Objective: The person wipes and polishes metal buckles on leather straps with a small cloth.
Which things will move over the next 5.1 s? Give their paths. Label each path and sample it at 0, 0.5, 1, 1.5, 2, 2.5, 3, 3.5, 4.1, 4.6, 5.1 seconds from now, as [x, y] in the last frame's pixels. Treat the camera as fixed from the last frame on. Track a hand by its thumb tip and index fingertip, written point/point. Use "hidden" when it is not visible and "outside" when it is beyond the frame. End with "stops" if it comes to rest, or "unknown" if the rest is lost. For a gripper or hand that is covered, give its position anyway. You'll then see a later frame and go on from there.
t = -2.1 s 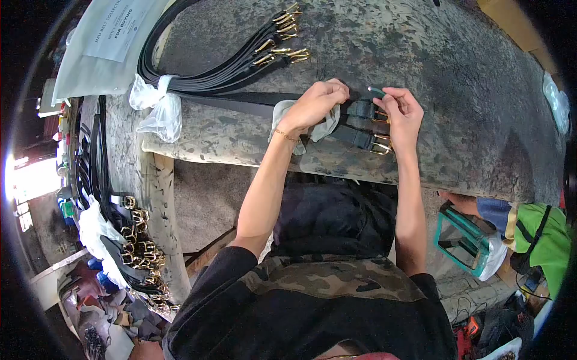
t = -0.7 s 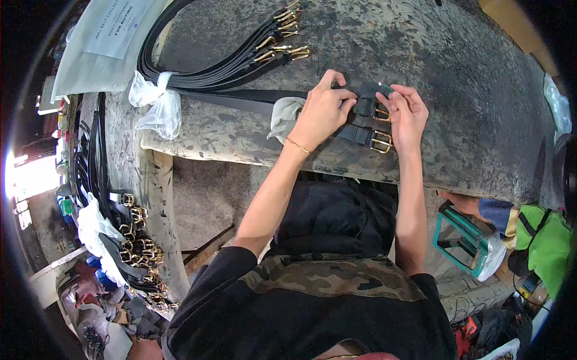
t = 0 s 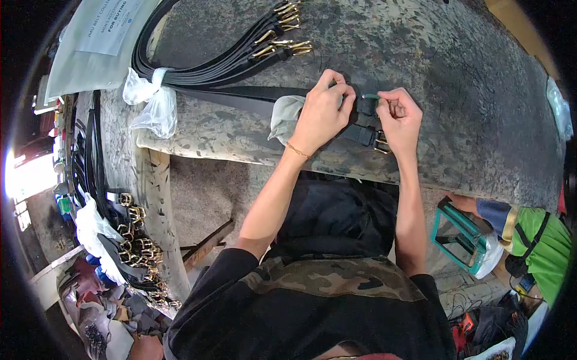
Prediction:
small grey cloth: [287, 117] [287, 116] [288, 117] [287, 116] [314, 103] [295, 112] [288, 112] [288, 113] [288, 114] [290, 115] [307, 119]
small green lighter: [371, 96] [370, 99] [376, 93] [373, 95] [396, 88] [398, 89] [395, 89] [395, 90] [395, 90] [396, 89] [394, 101]
left hand: [351, 99]/[351, 95] [350, 99]/[350, 94] [351, 106]/[353, 97] [348, 96]/[347, 91] [331, 96]/[326, 75] [346, 115]/[353, 110] [349, 112]/[363, 101] [350, 112]/[362, 102] [350, 113]/[363, 102] [360, 113]/[365, 103] [371, 112]/[371, 108]
right hand: [379, 101]/[379, 98] [378, 103]/[379, 99] [385, 97]/[384, 91] [381, 100]/[381, 95] [403, 92]/[400, 87] [408, 92]/[405, 86] [403, 91]/[401, 86] [403, 91]/[401, 85] [402, 93]/[400, 87] [404, 93]/[401, 87] [402, 106]/[400, 101]

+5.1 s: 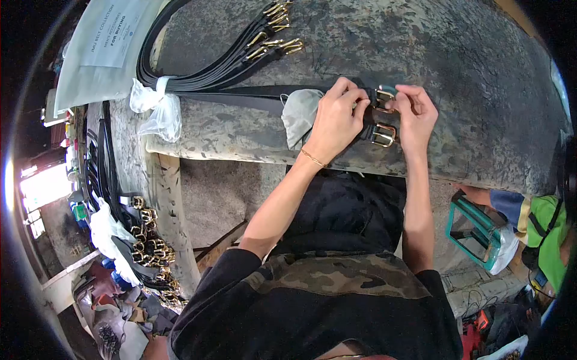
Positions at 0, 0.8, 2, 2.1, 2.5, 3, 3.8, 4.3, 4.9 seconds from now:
small green lighter: [389, 90] [379, 103] [389, 90] [388, 85] [379, 91] [376, 91] [383, 88] [373, 96] [374, 91]
left hand: [364, 103]/[364, 99] [359, 99]/[355, 95] [364, 107]/[364, 99] [363, 105]/[363, 97] [362, 107]/[364, 96] [362, 108]/[364, 97] [361, 110]/[362, 103] [350, 106]/[347, 100] [346, 102]/[344, 98]
right hand: [397, 94]/[394, 89] [385, 108]/[388, 106] [398, 92]/[396, 89] [396, 89]/[395, 86] [385, 94]/[388, 91] [385, 94]/[387, 91] [389, 91]/[390, 88] [381, 97]/[381, 94] [381, 94]/[383, 90]

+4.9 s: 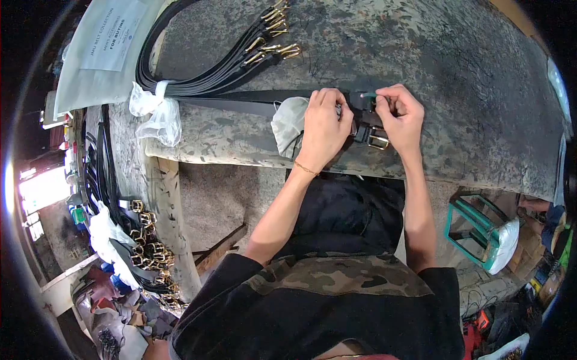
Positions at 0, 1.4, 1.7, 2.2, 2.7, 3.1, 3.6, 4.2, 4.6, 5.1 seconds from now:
small grey cloth: [289, 123] [285, 122] [285, 121] [308, 112] [304, 116] [291, 119] [316, 111] [351, 86] [314, 52] [441, 120]
small green lighter: [370, 95] [359, 106] [358, 107] [398, 85] [406, 85] [398, 81] [447, 117] [481, 182] [475, 197] [491, 192]
black belt with gold buckle: [272, 95] [267, 95] [266, 95] [267, 93] [272, 97] [268, 97] [259, 96] [276, 92] [327, 120] [327, 120]
left hand: [343, 106]/[341, 102] [343, 106]/[342, 101] [342, 106]/[340, 99] [346, 91]/[349, 75] [365, 115]/[370, 103] [348, 114]/[353, 107] [350, 103]/[358, 87] [362, 76]/[346, 68] [299, 34]/[295, 43] [430, 121]/[439, 89]
right hand: [377, 98]/[379, 94] [366, 105]/[369, 101] [365, 106]/[368, 102] [404, 88]/[401, 84] [412, 88]/[411, 84] [409, 88]/[406, 78] [455, 124]/[455, 113] [480, 184]/[484, 180] [473, 189]/[474, 184] [489, 198]/[488, 199]

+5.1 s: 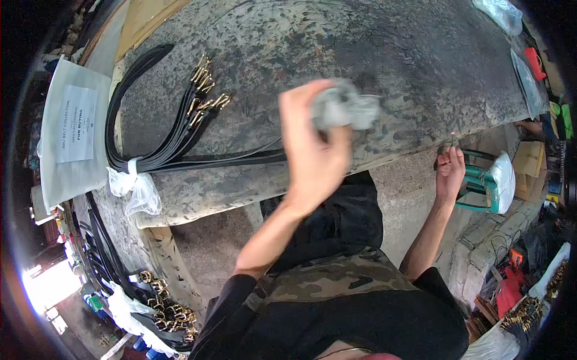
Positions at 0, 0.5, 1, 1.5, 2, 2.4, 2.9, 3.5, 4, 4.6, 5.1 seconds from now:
small grey cloth: [343, 108] [410, 154] [350, 158] [272, 165] [277, 162] [279, 160] [278, 162] [280, 155] [281, 161] [279, 162] [280, 165]
small green lighter: [454, 142] [482, 179] [459, 124] [319, 78] [307, 71] [304, 100] [299, 107] [304, 105] [302, 116] [306, 104] [297, 101]
black belt with gold buckle: [248, 153] [248, 153] [223, 163] [211, 148] [214, 142] [216, 139] [208, 141] [209, 141] [209, 144] [207, 145] [205, 146]
left hand: [335, 114]/[326, 84] [440, 170]/[447, 160] [293, 141]/[282, 146] [291, 117]/[278, 102] [288, 108]/[287, 104] [284, 108]/[281, 106] [283, 109]/[280, 106] [292, 128]/[283, 108] [291, 127]/[284, 109] [287, 125]/[286, 108] [277, 120]/[275, 117]
right hand: [455, 149]/[454, 150] [484, 183]/[482, 183] [458, 137]/[459, 124] [326, 82]/[318, 75] [315, 79]/[310, 72] [310, 99]/[308, 97] [304, 109]/[305, 104] [309, 103]/[309, 103] [305, 116]/[307, 113] [314, 101]/[313, 101] [306, 98]/[304, 97]

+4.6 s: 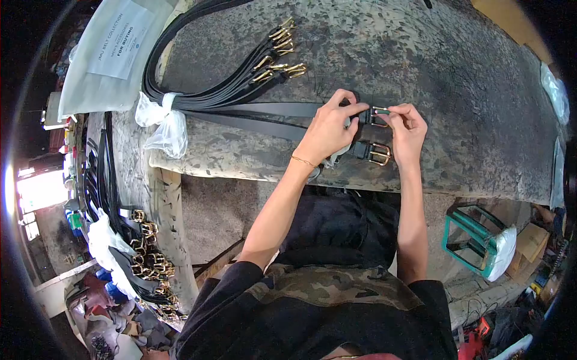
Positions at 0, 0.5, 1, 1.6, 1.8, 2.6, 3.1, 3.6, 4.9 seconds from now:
small grey cloth: [335, 155] [335, 158] [335, 156] [331, 157] [333, 160] [326, 158] [323, 166] hidden [272, 140]
small green lighter: [382, 111] [376, 104] [361, 107] [370, 103] [380, 101] [378, 105] [388, 96] [433, 126] [478, 145]
black belt with gold buckle: [279, 108] [277, 108] [274, 108] [274, 108] [277, 109] [278, 108] [276, 108] [280, 130] [252, 135]
black belt with gold buckle: [248, 96] [248, 96] [248, 96] [248, 96] [248, 96] [248, 96] [248, 96] [248, 96] [266, 115]
left hand: [358, 123]/[363, 106] [350, 113]/[350, 110] [347, 111]/[345, 108] [346, 120]/[348, 109] [349, 126]/[354, 116] [345, 124]/[346, 115] [349, 125]/[356, 110] [337, 162]/[340, 142] [333, 112]/[328, 112]
right hand: [390, 111]/[390, 110] [386, 105]/[384, 103] [367, 111]/[368, 106] [376, 104]/[376, 102] [390, 100]/[388, 99] [386, 103]/[385, 103] [398, 100]/[395, 95] [436, 133]/[438, 124] [481, 157]/[483, 149]

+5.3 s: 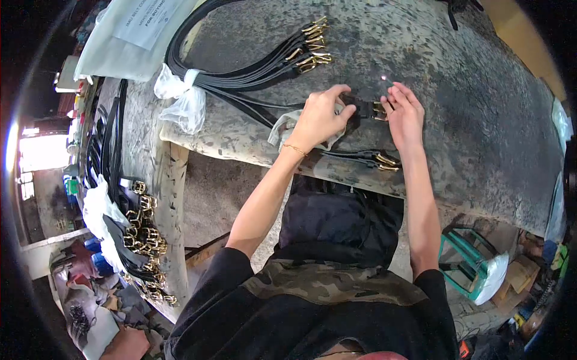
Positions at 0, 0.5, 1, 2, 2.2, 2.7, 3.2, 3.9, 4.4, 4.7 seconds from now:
small grey cloth: [288, 128] [299, 130] [300, 131] [298, 134] [299, 133] [303, 132] [303, 132] [304, 134] [301, 133] [300, 132]
small green lighter: [389, 83] [382, 102] [374, 113] [376, 108] [375, 107] [374, 107] [374, 107] [365, 114] [379, 100] [376, 99]
left hand: [349, 107]/[346, 93] [363, 110]/[363, 105] [360, 109]/[360, 106] [362, 116]/[359, 107] [363, 115]/[360, 107] [362, 109]/[358, 108] [361, 111]/[357, 109] [347, 103]/[345, 102] [357, 104]/[351, 98] [354, 101]/[351, 99]
right hand: [395, 88]/[393, 83] [392, 101]/[396, 101] [379, 111]/[384, 113] [380, 105]/[383, 106] [380, 105]/[384, 106] [380, 104]/[384, 106] [380, 105]/[384, 106] [372, 113]/[373, 112] [386, 101]/[387, 101] [385, 100]/[386, 100]

